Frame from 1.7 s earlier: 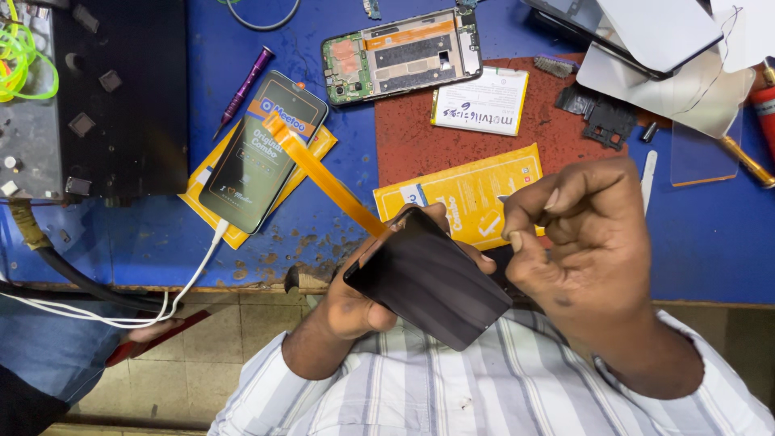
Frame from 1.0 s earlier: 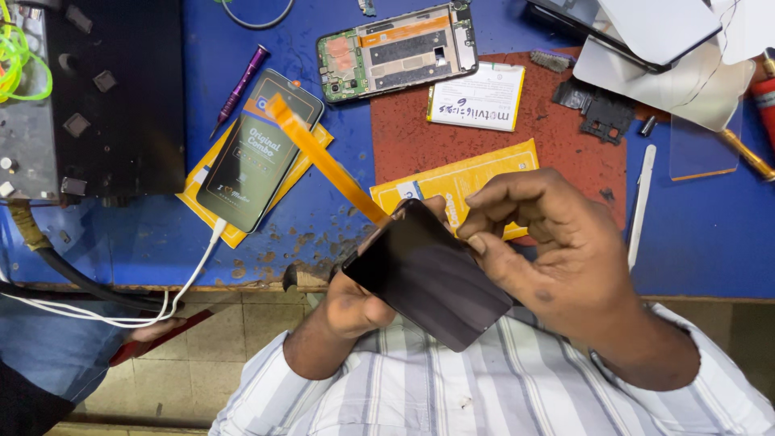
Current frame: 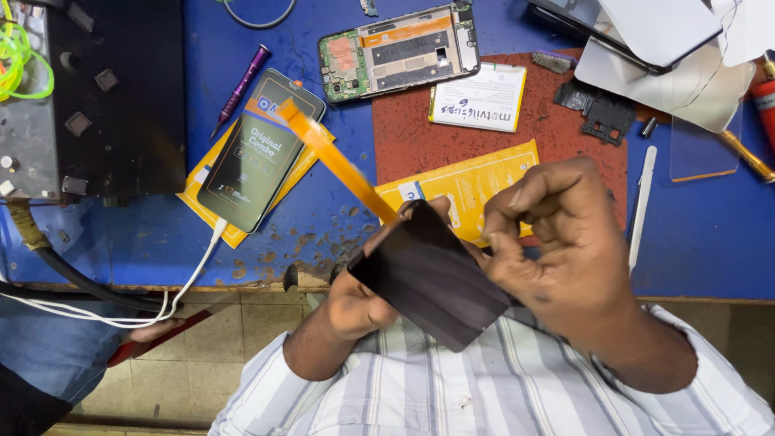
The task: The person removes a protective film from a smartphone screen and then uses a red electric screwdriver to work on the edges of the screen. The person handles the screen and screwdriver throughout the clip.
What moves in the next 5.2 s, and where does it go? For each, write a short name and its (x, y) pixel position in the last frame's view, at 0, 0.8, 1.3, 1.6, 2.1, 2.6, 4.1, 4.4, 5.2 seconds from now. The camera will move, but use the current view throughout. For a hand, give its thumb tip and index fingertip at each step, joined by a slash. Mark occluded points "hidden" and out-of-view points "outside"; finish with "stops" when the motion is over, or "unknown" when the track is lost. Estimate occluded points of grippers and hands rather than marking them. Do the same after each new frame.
black phone screen with orange flex cable: (429, 276) (402, 258) (408, 244) (390, 235) (405, 247) (411, 265) (414, 272) (413, 270) (413, 265)
red electric screwdriver: (767, 111) (767, 111) (748, 157) (738, 183) (722, 222) (613, 239) (603, 247) (598, 252) (588, 258)
left hand: (381, 310)/(424, 207) (344, 202)/(441, 206) (350, 188)/(444, 192) (333, 197)/(420, 165) (345, 195)/(445, 181) (354, 200)/(469, 195) (358, 201)/(465, 186) (358, 202)/(464, 189) (360, 197)/(455, 178)
right hand: (493, 239)/(526, 201) (712, 178)/(755, 157) (743, 182)/outside outside (684, 241)/(765, 199) (570, 242)/(629, 203) (560, 252)/(612, 216) (562, 260)/(610, 222) (557, 265)/(604, 229)

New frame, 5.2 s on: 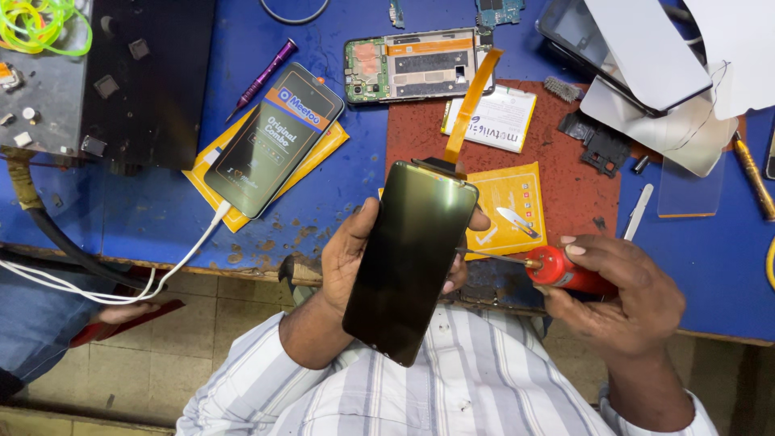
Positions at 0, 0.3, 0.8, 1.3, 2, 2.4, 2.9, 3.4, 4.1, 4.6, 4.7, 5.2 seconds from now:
black phone screen with orange flex cable: (409, 263) (409, 263) (408, 263) (408, 261) (407, 257) (406, 251) (406, 245) (406, 244) (405, 241) (403, 235) stops
red electric screwdriver: (569, 270) (569, 271) (565, 274) (563, 276) (558, 280) (555, 283) (549, 293) (548, 295) (545, 298) (539, 305) stops
left hand: (368, 194)/(456, 187) (368, 195)/(459, 191) (367, 195)/(459, 193) (364, 193)/(454, 199) (363, 189)/(450, 188) (361, 187)/(449, 181) (355, 181)/(442, 172) (353, 180)/(440, 174) (353, 176)/(437, 171) (349, 173)/(435, 167) (349, 171)/(433, 167) (346, 172)/(427, 162)
right hand: (539, 280)/(584, 250) (538, 278)/(582, 249) (535, 285)/(577, 254) (533, 287)/(575, 256) (530, 290)/(569, 258) (528, 293)/(566, 261) (524, 299)/(557, 274) (525, 297)/(557, 271) (523, 305)/(554, 278) (521, 315)/(551, 285) stops

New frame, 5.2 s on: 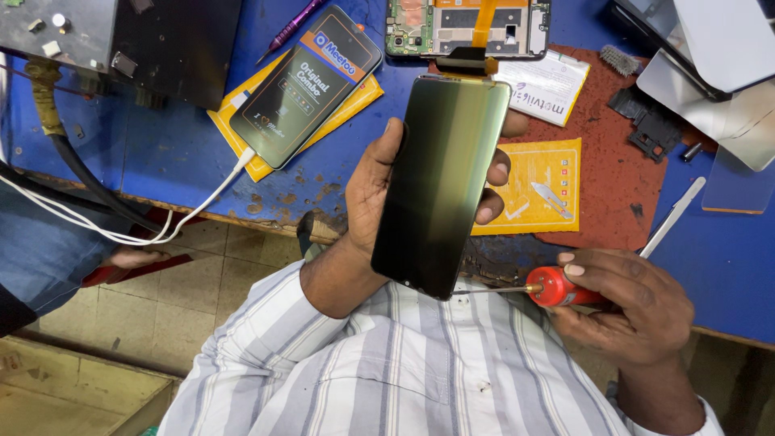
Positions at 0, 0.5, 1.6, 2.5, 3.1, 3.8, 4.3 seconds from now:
black phone screen with orange flex cable: (441, 187) (426, 172) (409, 151) (389, 132) (393, 108) (412, 131) (423, 141)
red electric screwdriver: (566, 288) (562, 289) (585, 247) (626, 217) (604, 222) (602, 238) (601, 246)
left hand: (390, 116)/(478, 114) (367, 109)/(453, 97) (332, 185)/(366, 43) (369, 196)/(415, 54) (374, 162)/(406, 41) (383, 176)/(424, 61) (373, 173)/(436, 70)
right hand: (543, 292)/(580, 266) (542, 298)/(579, 270) (625, 238)/(584, 183) (601, 230)/(657, 184) (568, 226)/(620, 193) (570, 236)/(614, 208) (575, 248)/(618, 219)

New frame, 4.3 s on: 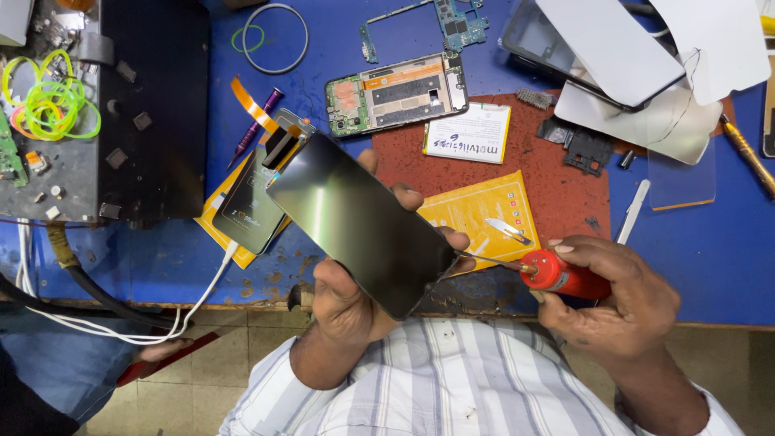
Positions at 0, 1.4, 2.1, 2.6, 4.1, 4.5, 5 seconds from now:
black phone screen with orange flex cable: (362, 225) (364, 228) (346, 190) (373, 131) (338, 215) (336, 218) (345, 222)
red electric screwdriver: (564, 275) (569, 280) (625, 269) (608, 276) (583, 243) (571, 245) (561, 248)
left hand: (317, 269)/(366, 158) (323, 276)/(369, 165) (379, 261)/(362, 155) (333, 138)/(359, 122) (366, 258)/(379, 173) (365, 273)/(377, 177) (365, 286)/(372, 177)
right hand: (543, 280)/(572, 248) (544, 285)/(576, 254) (622, 278)/(644, 251) (620, 286)/(633, 256) (585, 276)/(599, 173) (571, 278)/(596, 178) (560, 280)/(584, 181)

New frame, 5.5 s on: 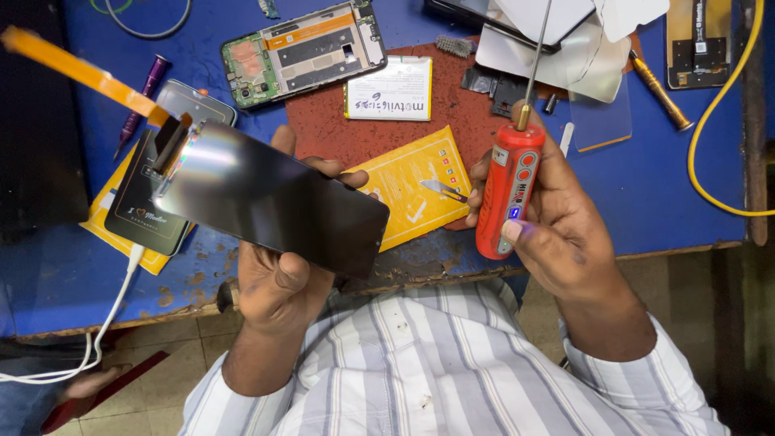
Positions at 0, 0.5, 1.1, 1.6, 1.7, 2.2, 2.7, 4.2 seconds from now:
black phone screen with orange flex cable: (272, 200) (319, 188) (348, 162) (348, 162) (348, 162) (348, 162) (348, 162) hidden
red electric screwdriver: (509, 190) (524, 188) (568, 195) (466, 331) (459, 335) (439, 363) (475, 200) (610, 142)
left hand: (291, 264)/(287, 136) (355, 236)/(298, 138) (256, 246)/(286, 202) (358, 304)/(355, 303) (327, 313)/(327, 311) (266, 353)/(278, 369) (181, 298)/(188, 282) (383, 306)/(454, 222)
right hand: (512, 222)/(524, 113) (535, 192)/(525, 116) (553, 206)/(556, 160) (463, 366)/(431, 309) (459, 370)/(423, 319) (456, 396)/(422, 348) (439, 230)/(469, 170) (597, 154)/(593, 118)

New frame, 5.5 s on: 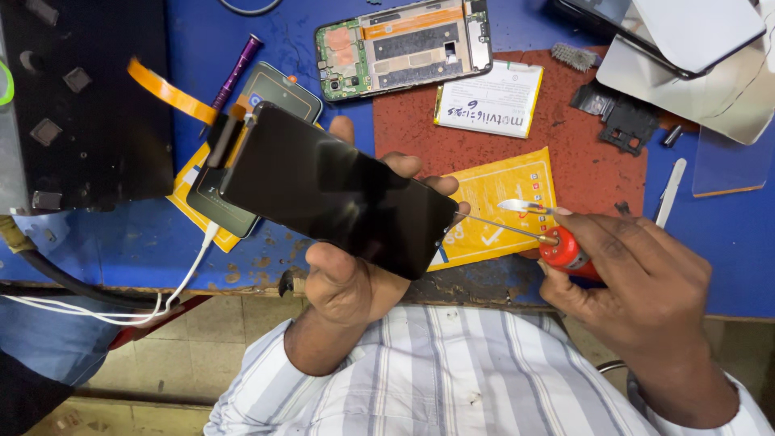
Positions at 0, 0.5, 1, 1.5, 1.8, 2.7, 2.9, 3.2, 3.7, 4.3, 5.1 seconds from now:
red electric screwdriver: (569, 253) (567, 254) (566, 255) (562, 256) (562, 255) (557, 257) (563, 259) (556, 261) (550, 262) (546, 264) (541, 265)
left hand: (315, 254)/(344, 134) (312, 253)/(343, 134) (313, 251)/(340, 133) (313, 253)/(340, 134) (314, 252)/(341, 135) (312, 251)/(341, 136) (310, 256)/(343, 142) (313, 262)/(339, 148) (308, 261)/(340, 144) (308, 261)/(338, 150) (319, 266)/(340, 141)
right hand: (547, 254)/(570, 214) (541, 257)/(566, 214) (540, 257)/(565, 216) (538, 263)/(558, 221) (536, 267)/(562, 218) (535, 264)/(558, 221) (538, 259)/(561, 221) (537, 263)/(554, 225) (530, 261)/(551, 227) (526, 267)/(546, 230) (523, 270)/(540, 230)

